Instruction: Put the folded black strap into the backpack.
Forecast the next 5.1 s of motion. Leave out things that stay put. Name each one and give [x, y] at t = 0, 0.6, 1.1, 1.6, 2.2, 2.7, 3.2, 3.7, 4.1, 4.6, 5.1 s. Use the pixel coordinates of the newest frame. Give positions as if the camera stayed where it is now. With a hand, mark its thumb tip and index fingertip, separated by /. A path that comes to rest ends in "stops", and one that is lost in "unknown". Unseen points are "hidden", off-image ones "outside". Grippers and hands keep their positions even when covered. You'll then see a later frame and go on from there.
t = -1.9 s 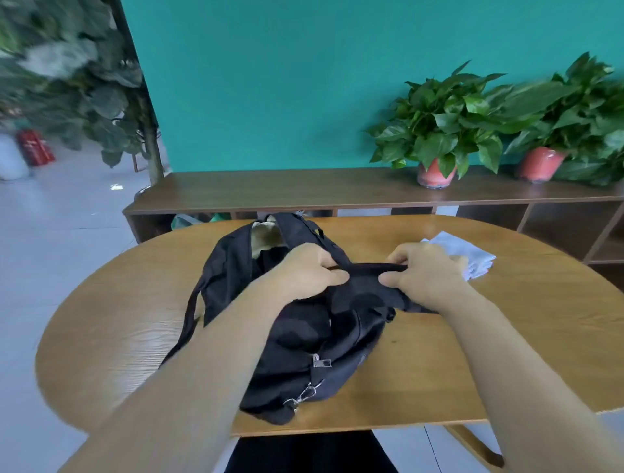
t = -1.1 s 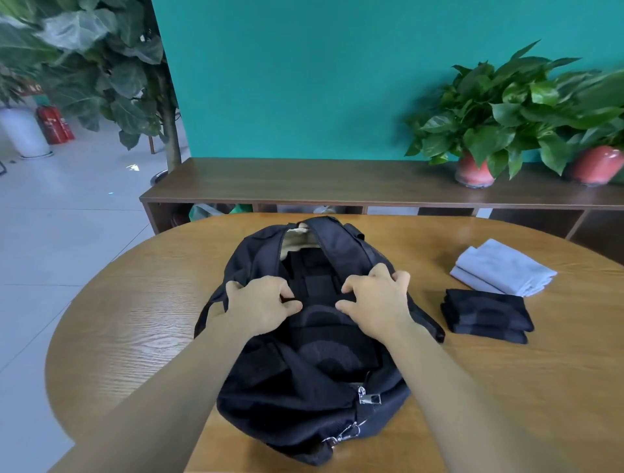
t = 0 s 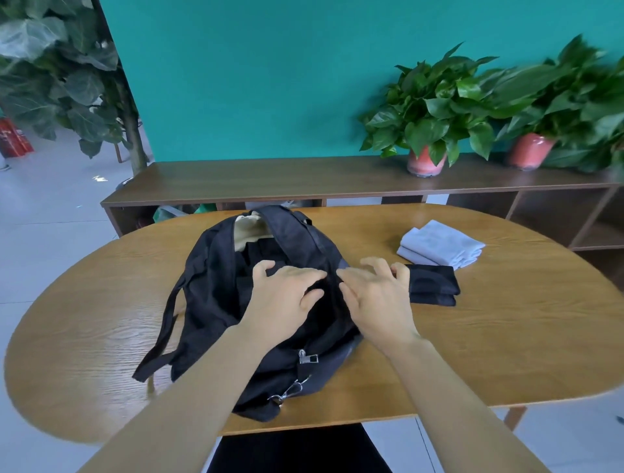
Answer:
folded black strap: [432, 280] [432, 280] [423, 282] [421, 280] [427, 272] [312, 231] [264, 253] [267, 269] stops
left hand: [320, 285]/[326, 268] [396, 266]/[398, 276] [402, 274]/[408, 278] [404, 279]/[395, 261] [413, 256]/[408, 249] [293, 225]/[285, 219] [241, 244]/[233, 233] [246, 264]/[236, 248] [246, 264]/[261, 259] [240, 255]/[262, 252] [355, 258]/[363, 258]
right hand: [348, 284]/[346, 288] [456, 277]/[464, 295] [435, 274]/[452, 286] [438, 273]/[451, 273] [451, 258]/[468, 259] [334, 225]/[354, 227] [286, 242]/[300, 238] [282, 258]/[302, 253] [285, 272]/[284, 270] [309, 254]/[289, 249] [436, 276]/[427, 275]

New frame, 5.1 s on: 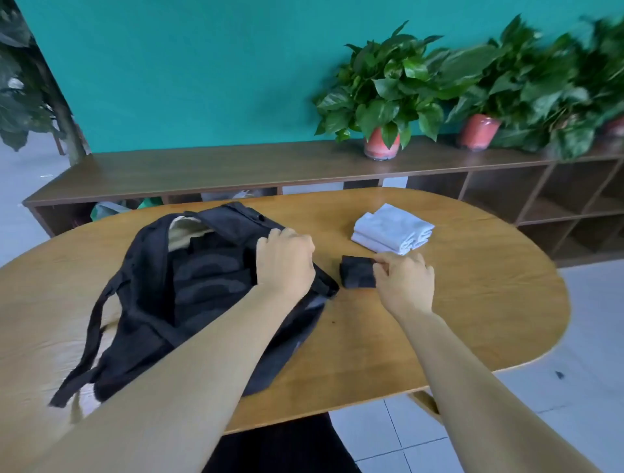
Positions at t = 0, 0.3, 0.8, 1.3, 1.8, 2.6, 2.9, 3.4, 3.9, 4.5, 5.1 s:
black backpack: [200, 297] [200, 297] [200, 297] [200, 297] [200, 297] [200, 297] [200, 297] [200, 297] [203, 285] [224, 304] [204, 288]
folded black strap: [363, 272] [372, 272] [367, 274] [334, 227] [197, 241] [219, 242] [218, 240] [218, 244] [215, 237] stops
left hand: [302, 248]/[311, 247] [345, 252]/[345, 250] [352, 273]/[348, 269] [315, 217]/[310, 210] [166, 225]/[159, 215] [184, 238]/[198, 226] [189, 235]/[197, 225] [189, 244]/[201, 224] [159, 224]/[158, 210] [178, 243]/[171, 210] [277, 232]/[277, 201]
right hand: [384, 262]/[376, 261] [402, 264]/[405, 268] [383, 270]/[397, 265] [351, 216]/[363, 202] [220, 223]/[219, 211] [234, 220]/[236, 223] [230, 225]/[234, 231] [234, 233]/[235, 234] [188, 259]/[193, 242] [186, 269]/[201, 244] [296, 241]/[304, 215]

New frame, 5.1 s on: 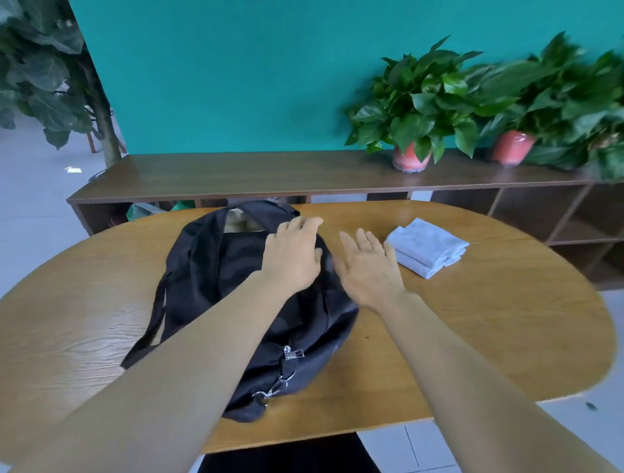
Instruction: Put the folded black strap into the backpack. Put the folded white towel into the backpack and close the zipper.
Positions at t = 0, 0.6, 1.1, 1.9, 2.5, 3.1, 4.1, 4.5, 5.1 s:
folded white towel: [429, 243] [424, 243] [397, 255] [405, 302] [401, 298] [405, 292] [408, 288] [410, 269] [255, 245]
folded white towel: hidden hidden hidden [416, 324] [410, 308] stops
left hand: [318, 244]/[318, 213] [396, 237]/[404, 221] [386, 245]/[386, 232] [395, 296]/[389, 293] [386, 303]/[378, 287] [379, 302]/[374, 283] [386, 286]/[382, 280] [397, 261]/[384, 256] [238, 234]/[223, 228]
right hand: [336, 254]/[343, 228] [435, 240]/[450, 231] [414, 253]/[409, 239] [428, 290]/[450, 278] [427, 298]/[441, 290] [433, 295]/[450, 273] [438, 294]/[440, 275] [436, 272]/[452, 243] [281, 239]/[286, 217]

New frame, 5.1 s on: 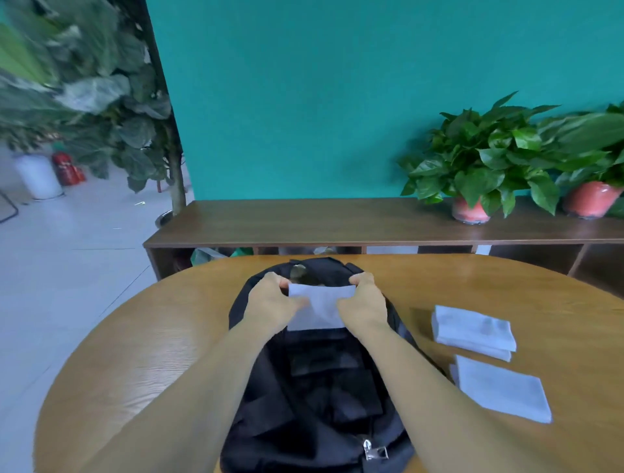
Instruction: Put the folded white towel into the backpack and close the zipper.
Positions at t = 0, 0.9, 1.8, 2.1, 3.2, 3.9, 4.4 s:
folded white towel: [319, 306] [308, 295] [312, 290] stops
folded white towel: [502, 389] [502, 389] [502, 389] [502, 389] [510, 391] [322, 321] [315, 317]
left hand: [304, 295]/[290, 288] [284, 288]/[285, 275] [299, 312]/[325, 290] [396, 331]/[421, 309] [482, 378]/[466, 362] [299, 305]/[285, 292] [289, 308]/[280, 298]
right hand: [347, 302]/[351, 278] [346, 321]/[337, 306] [378, 304]/[368, 306] [501, 356]/[485, 352] [536, 382]/[555, 393] [357, 305]/[367, 315] [342, 301]/[352, 300]

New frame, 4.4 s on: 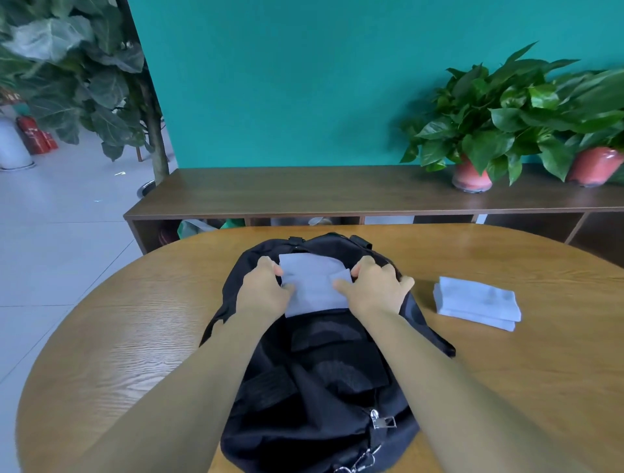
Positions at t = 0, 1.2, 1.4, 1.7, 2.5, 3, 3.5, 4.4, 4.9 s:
folded white towel: [478, 298] [478, 298] [478, 298] [478, 298] [471, 300] [474, 308] [503, 323] [319, 319] [324, 317]
left hand: [287, 283]/[277, 272] [319, 287]/[334, 257] [371, 290]/[384, 265] [437, 297]/[453, 274] [450, 287]/[424, 275] [453, 303]/[435, 295] [467, 311]/[462, 308] [292, 300]/[276, 293] [284, 299]/[296, 295]
right hand: [344, 274]/[355, 273] [386, 283]/[365, 262] [441, 295]/[419, 276] [517, 323]/[494, 309] [493, 293]/[509, 305] [499, 303]/[510, 299] [524, 311]/[547, 321] [358, 297]/[363, 299] [358, 294]/[360, 295]

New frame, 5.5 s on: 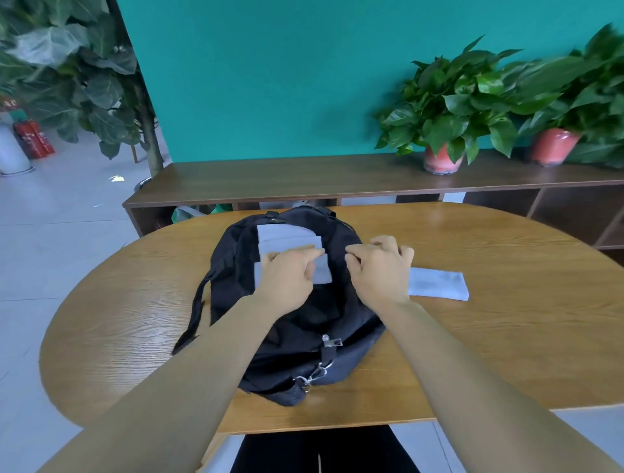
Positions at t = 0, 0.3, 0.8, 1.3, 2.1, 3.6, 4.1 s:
folded white towel: [437, 284] [437, 284] [434, 284] [439, 285] [294, 280] [286, 296] [293, 298]
left hand: [303, 259]/[321, 243] [391, 256]/[404, 246] [414, 275]/[413, 259] [420, 273]/[416, 266] [272, 275]/[259, 270] [239, 268]/[230, 249] [246, 246]/[232, 230]
right hand: [353, 250]/[348, 260] [445, 265]/[437, 266] [448, 280]/[454, 259] [455, 289]/[460, 278] [319, 280]/[327, 257] [284, 292]/[281, 266] [265, 268]/[269, 242]

